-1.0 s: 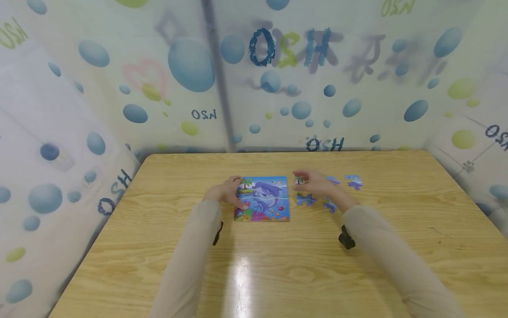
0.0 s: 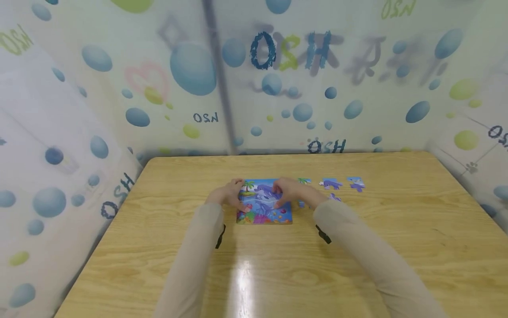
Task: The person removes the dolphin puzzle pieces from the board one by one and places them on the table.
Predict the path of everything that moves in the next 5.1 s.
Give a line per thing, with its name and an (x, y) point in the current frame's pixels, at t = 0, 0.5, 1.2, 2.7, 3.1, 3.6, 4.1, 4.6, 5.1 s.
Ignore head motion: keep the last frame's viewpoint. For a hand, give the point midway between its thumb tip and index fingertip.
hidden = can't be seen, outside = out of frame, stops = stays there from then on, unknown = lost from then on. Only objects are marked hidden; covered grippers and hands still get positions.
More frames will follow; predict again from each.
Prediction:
blue puzzle piece with dolphin body: (281, 201) (281, 200) (278, 199) (311, 193) (322, 192) (345, 195) (358, 201) stops
right hand: (269, 200) (269, 198) (269, 199) (308, 190) (321, 189) (346, 193) (357, 200) (358, 199) (334, 190)

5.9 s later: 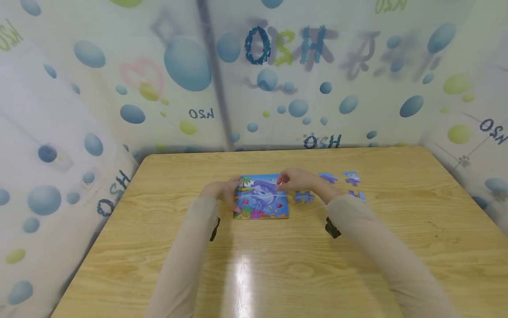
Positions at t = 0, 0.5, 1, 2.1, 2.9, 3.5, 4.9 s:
corner puzzle piece with red fish and green-orange coral: (242, 211) (242, 211) (242, 211) (244, 207) (274, 200) (292, 203) (307, 218)
right hand: (273, 188) (249, 199) (242, 206) (240, 199) (269, 193) (292, 201) (305, 207)

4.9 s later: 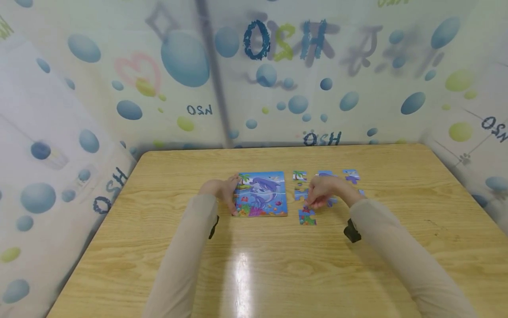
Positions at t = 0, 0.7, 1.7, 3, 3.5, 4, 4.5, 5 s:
edge puzzle piece with pink-purple coral: (259, 210) (259, 210) (257, 209) (271, 200) (284, 198) (305, 195) (323, 201) (333, 217)
right hand: (305, 205) (262, 197) (252, 205) (263, 196) (278, 191) (301, 191) (318, 199) (328, 214)

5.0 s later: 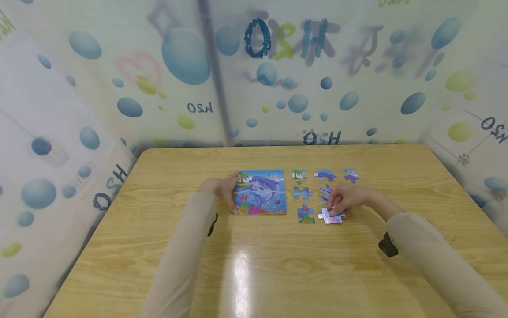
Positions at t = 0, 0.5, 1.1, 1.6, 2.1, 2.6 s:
right hand: (327, 213) (328, 211) (281, 194) (268, 201) (265, 198) (274, 193)

